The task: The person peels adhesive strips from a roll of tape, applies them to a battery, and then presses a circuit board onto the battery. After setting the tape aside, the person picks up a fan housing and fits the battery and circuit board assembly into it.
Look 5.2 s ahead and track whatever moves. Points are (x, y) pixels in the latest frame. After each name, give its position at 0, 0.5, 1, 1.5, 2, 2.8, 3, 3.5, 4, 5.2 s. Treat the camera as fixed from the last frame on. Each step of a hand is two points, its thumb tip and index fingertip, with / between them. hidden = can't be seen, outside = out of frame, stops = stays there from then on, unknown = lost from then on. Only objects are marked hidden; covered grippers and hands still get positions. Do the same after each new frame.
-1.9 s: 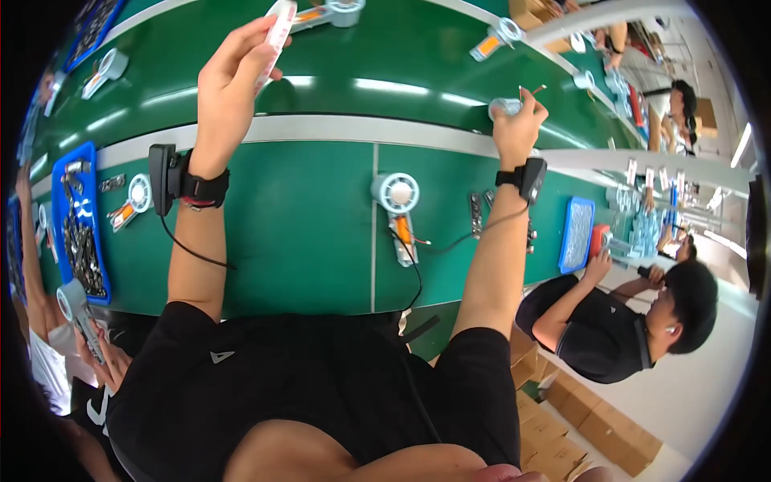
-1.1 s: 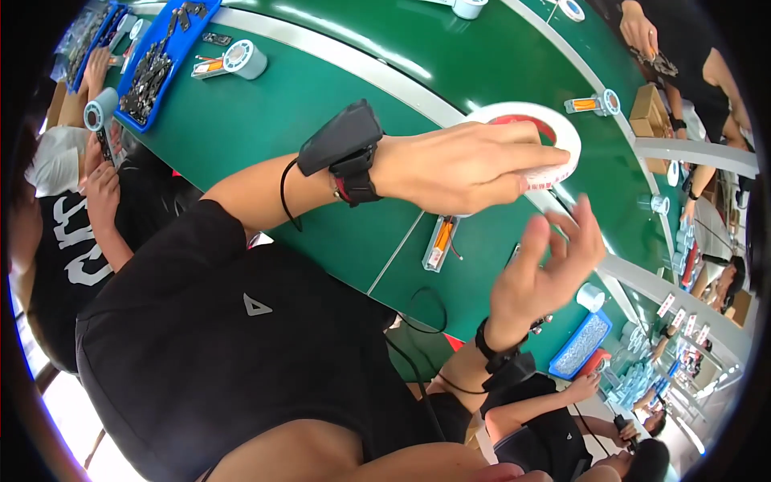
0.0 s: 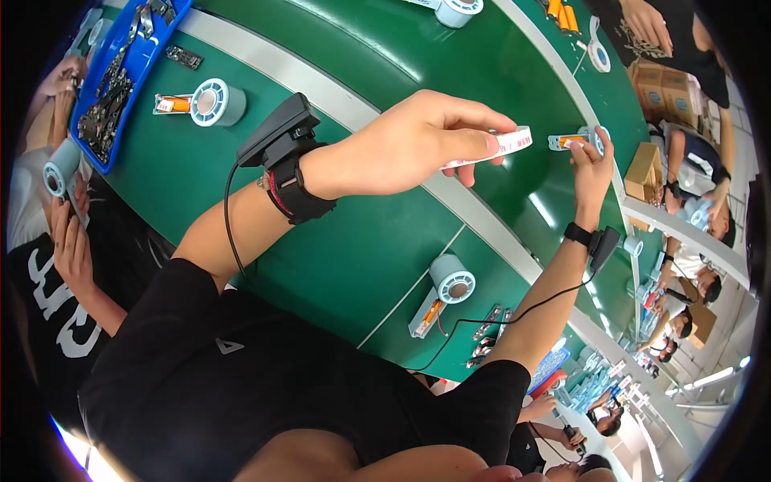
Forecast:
white tape roll: (496, 146) (507, 161) (508, 142) (526, 208) (540, 309) (565, 224) (581, 262) (586, 302) (540, 271) (443, 38)
left hand: (498, 145)/(516, 137) (502, 170)/(523, 155) (509, 160)/(520, 146) (515, 256)/(554, 197) (518, 340)/(579, 350) (540, 269)/(593, 268) (554, 286)/(605, 266) (534, 317)/(601, 302) (503, 309)/(582, 303) (441, 54)/(463, 33)
right hand: (574, 141)/(593, 129) (555, 123)/(583, 104) (554, 109)/(570, 99) (530, 258)/(556, 245) (532, 326)/(559, 311) (555, 272)/(586, 239) (568, 285)/(598, 250) (566, 315)/(595, 278) (529, 303)/(555, 306) (550, 103)/(566, 108)

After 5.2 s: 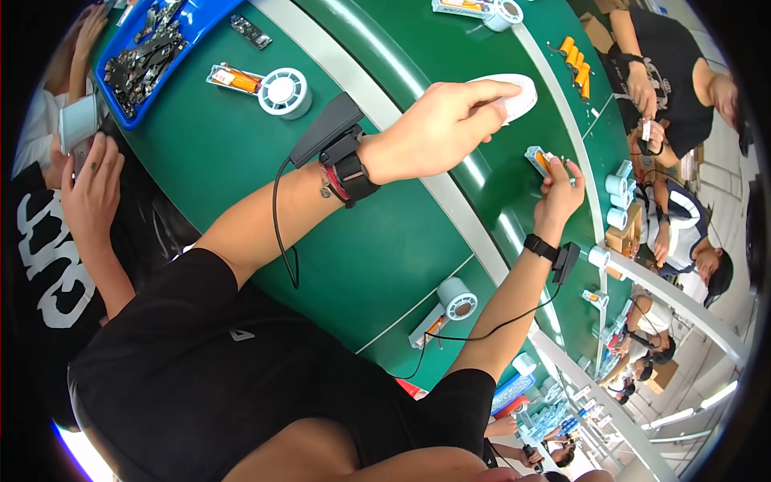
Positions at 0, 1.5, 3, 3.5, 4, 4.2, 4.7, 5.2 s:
white tape roll: (502, 98) (482, 93) (523, 184) (514, 269) (537, 179) (529, 162) (529, 160) (528, 144)
light blue fan housing: hidden hidden (607, 231) (510, 387) (510, 383) (510, 383) (510, 383) hidden
left hand: (500, 112)/(516, 96) (510, 124)/(535, 100) (513, 193)/(536, 178) (500, 294)/(526, 273) (531, 208)/(551, 183) (530, 189)/(548, 164) (537, 192)/(561, 165) (537, 177)/(557, 151)
right hand: (556, 157)/(568, 162) (547, 148)/(569, 136) (577, 204)/(620, 221) (503, 369)/(520, 394) (543, 203)/(562, 199) (544, 188)/(560, 184) (533, 171)/(563, 164) (536, 161)/(559, 157)

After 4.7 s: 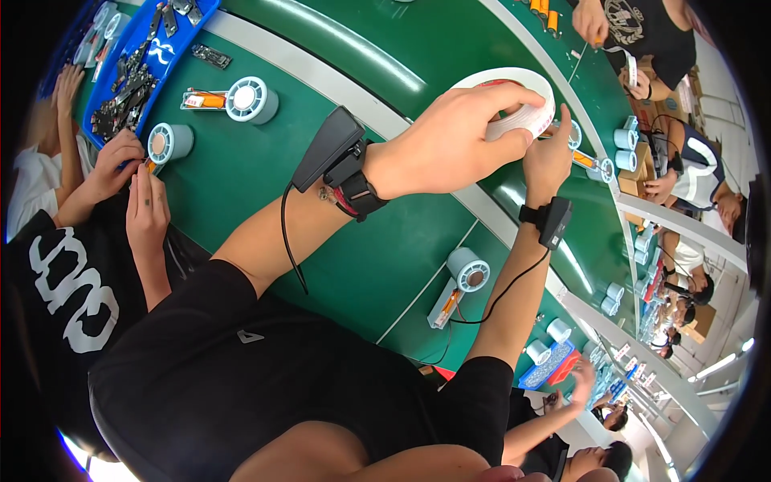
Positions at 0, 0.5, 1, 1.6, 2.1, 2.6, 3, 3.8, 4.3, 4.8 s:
white tape roll: (506, 105) (501, 89) (507, 107) (510, 94) (493, 60) (502, 52) (506, 52) (496, 48) (505, 95) (525, 191)
left hand: (522, 137)/(542, 103) (519, 121)/(534, 90) (515, 145)/(557, 123) (504, 103)/(524, 88) (489, 58)/(503, 48) (502, 60)/(509, 49) (495, 64)/(515, 45) (497, 64)/(512, 49) (517, 128)/(554, 101) (515, 240)/(559, 221)
right hand: (528, 126)/(559, 114) (530, 116)/(553, 108) (515, 166)/(547, 146) (594, 183)/(623, 180) (538, 89)/(562, 91) (527, 74)/(566, 64) (539, 80)/(570, 73) (510, 47)/(529, 48) (531, 151)/(566, 130) (516, 246)/(551, 237)

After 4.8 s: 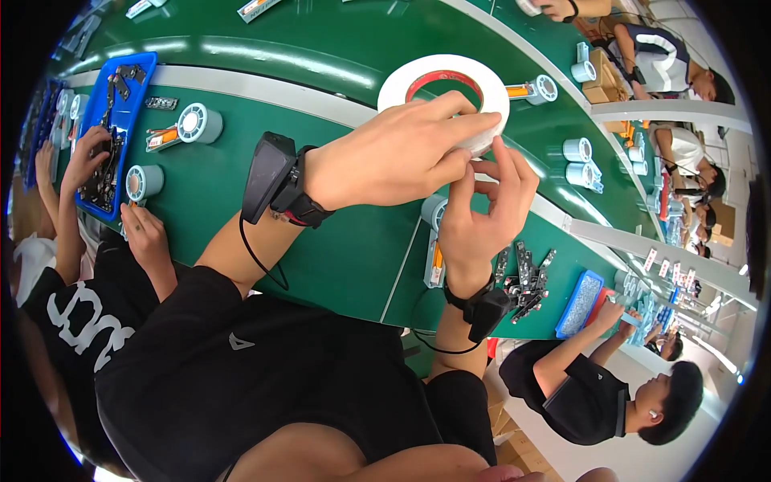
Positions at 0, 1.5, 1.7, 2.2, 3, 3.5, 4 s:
white tape roll: (443, 102) (401, 38) (395, 38) (373, 12) outside outside (276, 16)
pair of light blue fan housings: (581, 164) (581, 164) (581, 164) (581, 164) (517, 110) (550, 68) hidden
left hand: (454, 153)/(496, 119) (414, 49)/(431, 26) (413, 47)/(430, 24) (387, 24)/outside outside outside (304, 10)/outside
right hand: (467, 164)/(495, 138) (463, 60)/(491, 47) (450, 55)/(481, 32) (436, 40)/(468, 9) (550, 128)/(554, 104) (573, 89)/(579, 65) (582, 61)/(593, 61)

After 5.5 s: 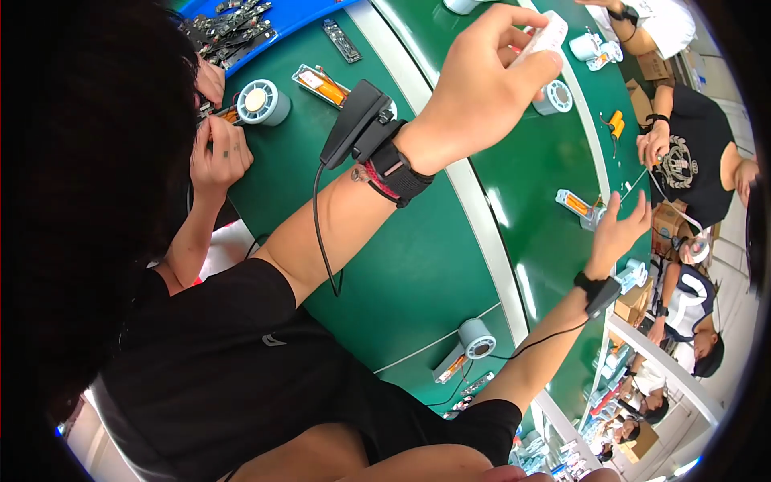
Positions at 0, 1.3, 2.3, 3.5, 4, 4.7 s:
white tape roll: (538, 46) (557, 240) (590, 148) (591, 256) (565, 287) (578, 240)
left hand: (562, 103)/(562, 66) (557, 276)/(567, 254) (592, 161)/(589, 142) (588, 287)/(612, 276) (549, 319)/(579, 319) (574, 259)/(591, 244)
right hand: (615, 196)/(638, 188) (563, 278)/(581, 286) (532, 187)/(565, 187) (573, 284)/(604, 283) (546, 327)/(572, 340) (588, 262)/(602, 265)

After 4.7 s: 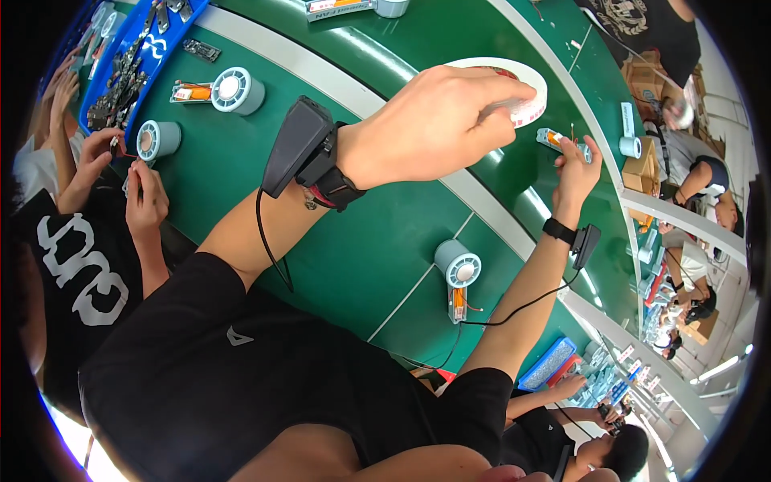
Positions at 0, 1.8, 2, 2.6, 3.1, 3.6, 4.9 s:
white tape roll: (499, 93) (524, 95) (551, 135) (531, 118) (510, 105) (498, 85) (523, 84)
short white adhesive strip: hidden (588, 157) (581, 200) hidden hidden hidden hidden
left hand: (503, 114)/(522, 92) (531, 126)/(546, 94) (548, 182)/(571, 133) (537, 179)/(575, 114) (517, 182)/(570, 127) (522, 156)/(557, 113) (551, 175)/(570, 129)
right hand: (563, 137)/(581, 136) (585, 166)/(600, 154) (576, 205)/(597, 194) (556, 198)/(581, 195) (547, 182)/(581, 178) (531, 183)/(562, 168) (543, 206)/(585, 196)

